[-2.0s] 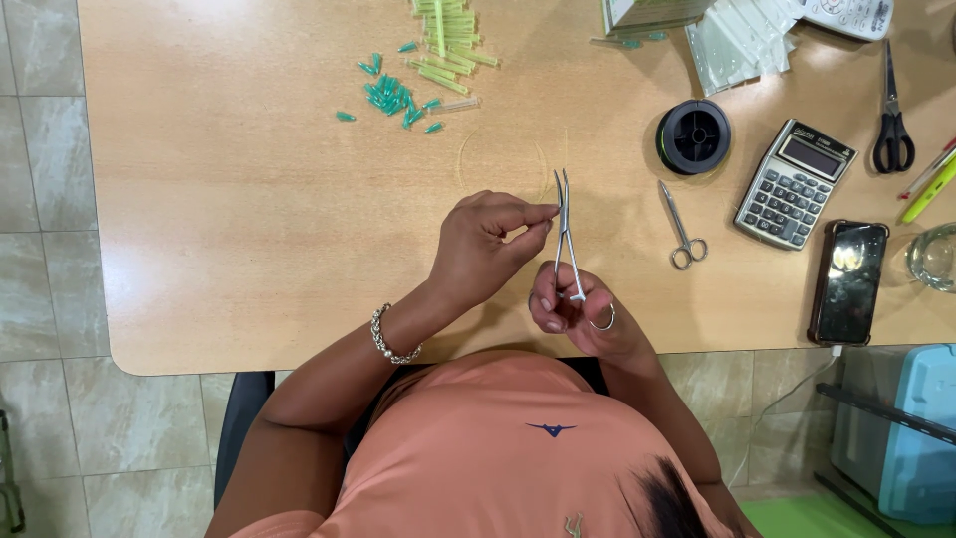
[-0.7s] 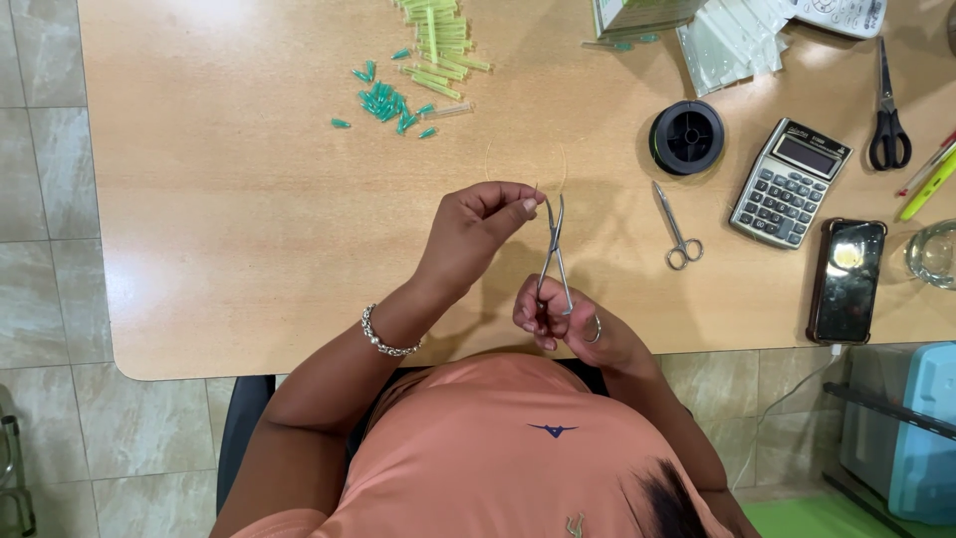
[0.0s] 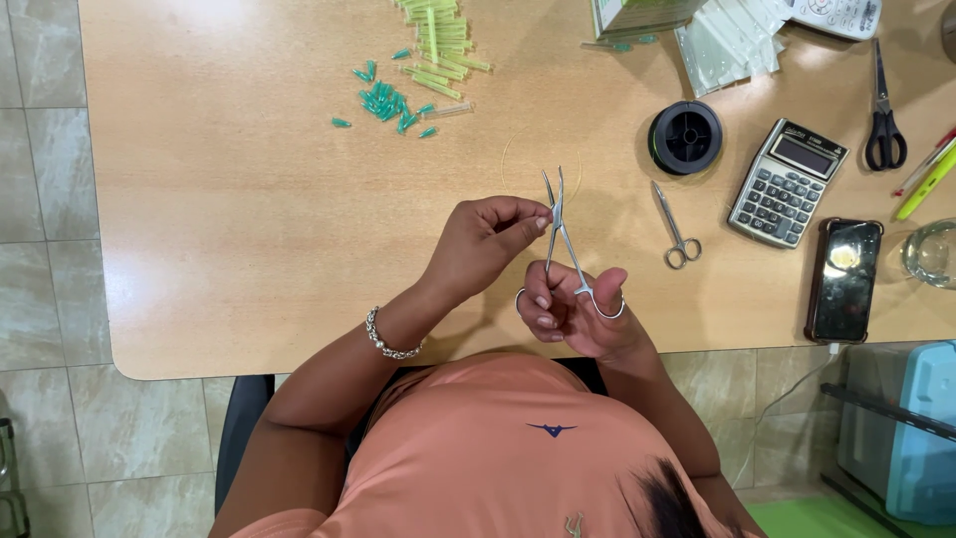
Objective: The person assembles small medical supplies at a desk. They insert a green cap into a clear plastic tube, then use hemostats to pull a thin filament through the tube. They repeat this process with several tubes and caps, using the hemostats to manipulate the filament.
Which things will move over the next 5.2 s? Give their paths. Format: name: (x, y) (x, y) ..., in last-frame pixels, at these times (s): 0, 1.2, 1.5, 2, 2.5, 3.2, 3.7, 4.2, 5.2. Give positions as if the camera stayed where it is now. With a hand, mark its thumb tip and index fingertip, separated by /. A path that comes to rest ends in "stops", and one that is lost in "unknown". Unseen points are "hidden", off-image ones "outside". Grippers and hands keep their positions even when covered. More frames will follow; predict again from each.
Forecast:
thin yellow filament: (538, 167) (547, 157) (546, 159) (556, 167) (559, 171) (567, 170) (567, 171) (562, 169) (550, 158)
left hand: (544, 220)/(553, 215) (534, 220)/(533, 207) (534, 220)/(534, 208) (535, 219)/(537, 209) (532, 222)/(533, 208) (539, 217)/(541, 204) (539, 218)/(542, 205) (539, 220)/(541, 207) (547, 214)/(548, 203)
right hand: (633, 273)/(542, 301) (607, 259)/(557, 299) (604, 261)/(552, 299) (606, 263)/(555, 302) (592, 267)/(553, 302) (598, 264)/(558, 303) (603, 266)/(557, 307) (588, 273)/(558, 308) (615, 259)/(536, 296)

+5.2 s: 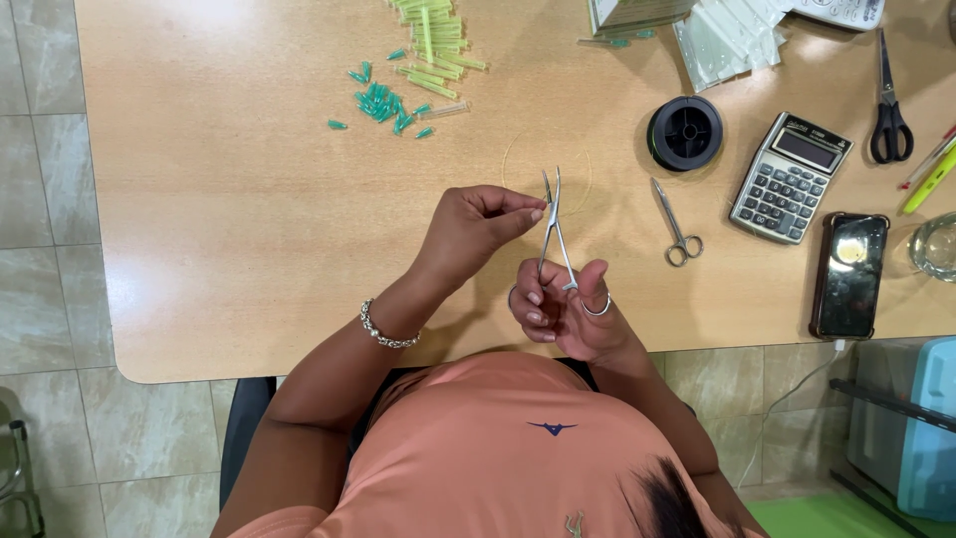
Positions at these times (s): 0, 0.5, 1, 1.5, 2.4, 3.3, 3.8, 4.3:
steel hemostat forceps: (553, 221) (554, 219) (552, 221) (554, 219) (553, 219) (545, 274) (511, 289) (511, 289)
thin yellow filament: (545, 157) (547, 153) (559, 175) (566, 178) (562, 181) (531, 180) (523, 199) (511, 183)
left hand: (542, 213)/(543, 202) (539, 221)/(546, 205) (537, 219)/(545, 201) (538, 218)/(547, 200) (532, 219)/(542, 202) (497, 199)/(497, 176) (503, 205)/(504, 192) (505, 202)/(508, 190)
right hand: (612, 258)/(534, 296) (611, 262)/(539, 299) (597, 266)/(551, 299) (602, 263)/(555, 301) (600, 264)/(553, 301) (575, 327)/(583, 266) (549, 295)/(551, 240) (517, 177)/(520, 168)

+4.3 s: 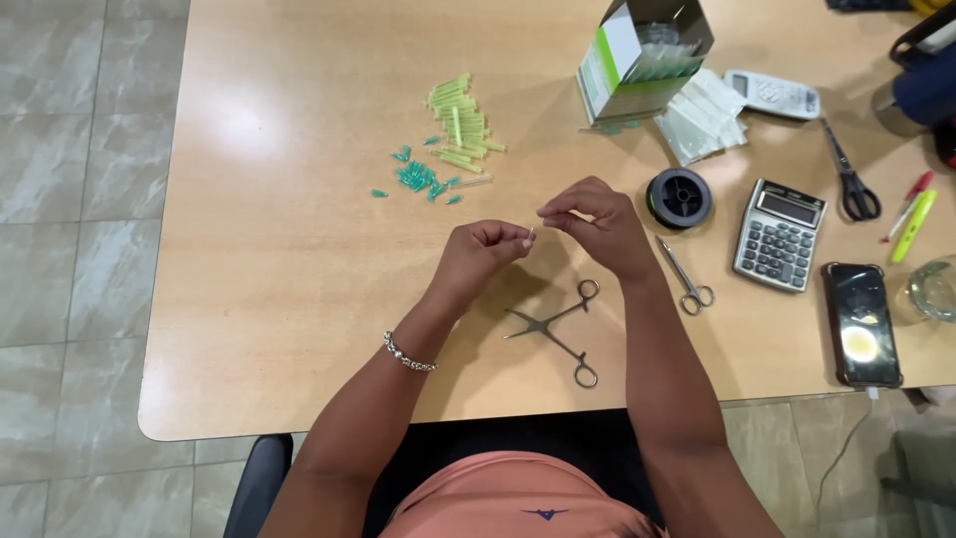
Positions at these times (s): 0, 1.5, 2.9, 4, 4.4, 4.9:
thin yellow filament: (536, 229) (533, 224) (530, 225) (523, 214) (533, 231) (525, 250)
left hand: (532, 244)/(533, 236) (524, 236)/(530, 220) (518, 234)/(526, 211) (520, 230)/(522, 210) (523, 247)/(534, 230) (535, 259)/(534, 247)
right hand: (541, 224)/(543, 215) (533, 226)/(535, 227) (540, 228)/(541, 228) (524, 238)/(529, 241) (539, 220)/(541, 227) (534, 243)/(519, 226)

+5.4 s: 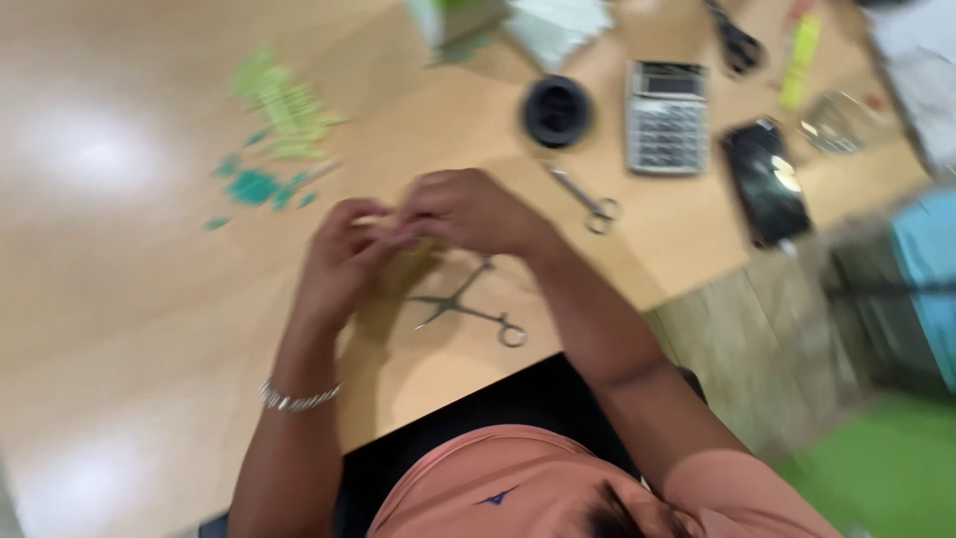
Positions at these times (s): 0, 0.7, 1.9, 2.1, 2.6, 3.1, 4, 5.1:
thin yellow filament: (389, 227) (389, 214) hidden hidden (373, 227) (424, 152) (400, 173) (386, 197)
clear plastic tube: (323, 169) (323, 169) (323, 169) (323, 169) (323, 169) (323, 169) (366, 189) (377, 204)
left hand: (408, 239)/(392, 212) (389, 221)/(379, 213) (390, 241)/(385, 241) (386, 235)/(384, 237) (377, 228)/(376, 228) (301, 203)/(299, 191) (367, 202)/(372, 183) (366, 211)/(381, 200)
right hand: (398, 231)/(401, 229) (394, 201)/(401, 202) (391, 245)/(358, 214) (385, 238)/(365, 216) (375, 221)/(373, 223) (427, 145)/(427, 149) (407, 163)/(412, 167) (388, 190)/(397, 198)

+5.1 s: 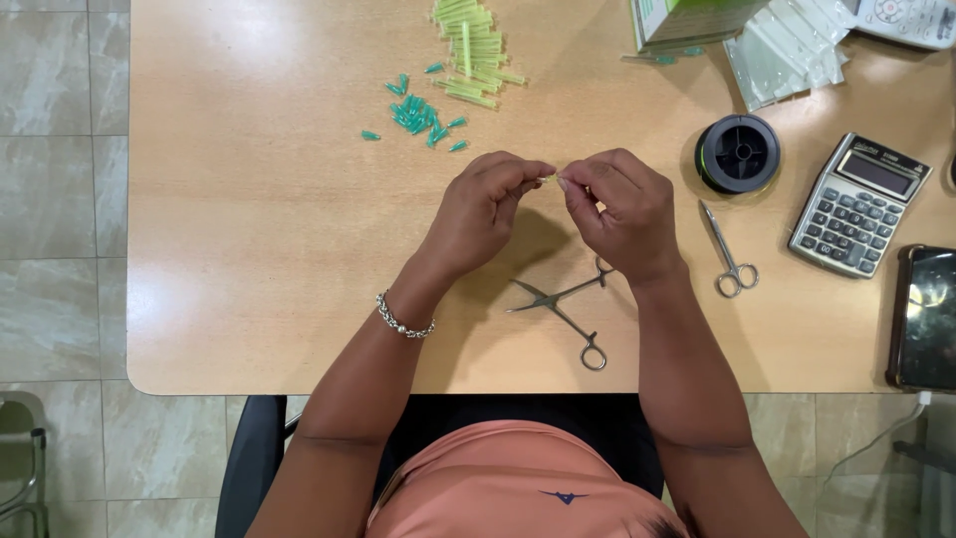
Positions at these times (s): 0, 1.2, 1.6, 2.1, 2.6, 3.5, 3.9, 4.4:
thin yellow filament: (556, 176) (553, 186) (551, 187) (548, 189) (551, 183) (571, 205) (561, 201) (565, 198)
clear plastic tube: (542, 179) (542, 187) (540, 188) (541, 189) (547, 183) (570, 205) stops
left hand: (526, 181)/(546, 176) (544, 193)/(550, 187) (534, 186)/(549, 159) (538, 192)/(547, 156) (536, 185)/(554, 170) (563, 207)/(566, 215) (546, 209)/(563, 209) (553, 211)/(560, 205)
right hand: (565, 172)/(569, 183) (562, 180)/(565, 189) (560, 179)/(563, 188) (548, 191)/(552, 177) (561, 189)/(567, 167) (566, 218)/(573, 196) (555, 213)/(564, 194) (565, 201)/(576, 178)

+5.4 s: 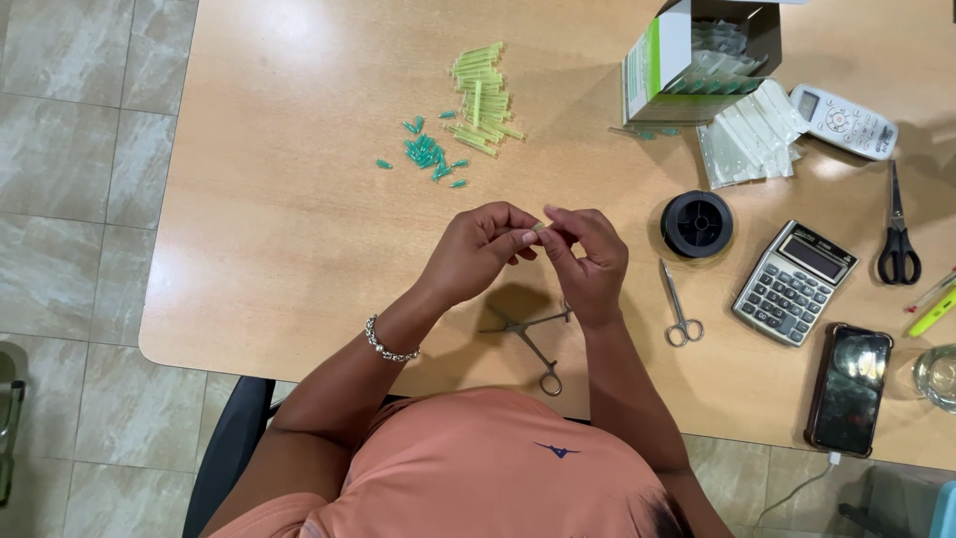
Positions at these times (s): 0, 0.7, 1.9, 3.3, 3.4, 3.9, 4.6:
needle with green hub: hidden hidden (630, 186) (583, 260) (593, 262) (593, 262) hidden
clear plastic tube: hidden hidden (591, 184) (537, 234) (538, 235) (530, 232) (530, 232)
black spool of fishing line: (696, 224) (696, 224) (696, 224) (696, 224) (696, 224) (695, 212) (706, 263)
left hand: (532, 235)/(539, 228) (499, 146)/(506, 144) (582, 187)/(589, 169) (526, 241)/(532, 217) (528, 243)/(530, 216) (532, 254)/(534, 231) (626, 319)/(631, 248)
right hand: (543, 227)/(548, 210) (560, 214)/(553, 204) (627, 189)/(636, 174) (581, 276)/(587, 273) (595, 264)/(602, 260) (664, 220)/(747, 192) (772, 289)/(728, 233)

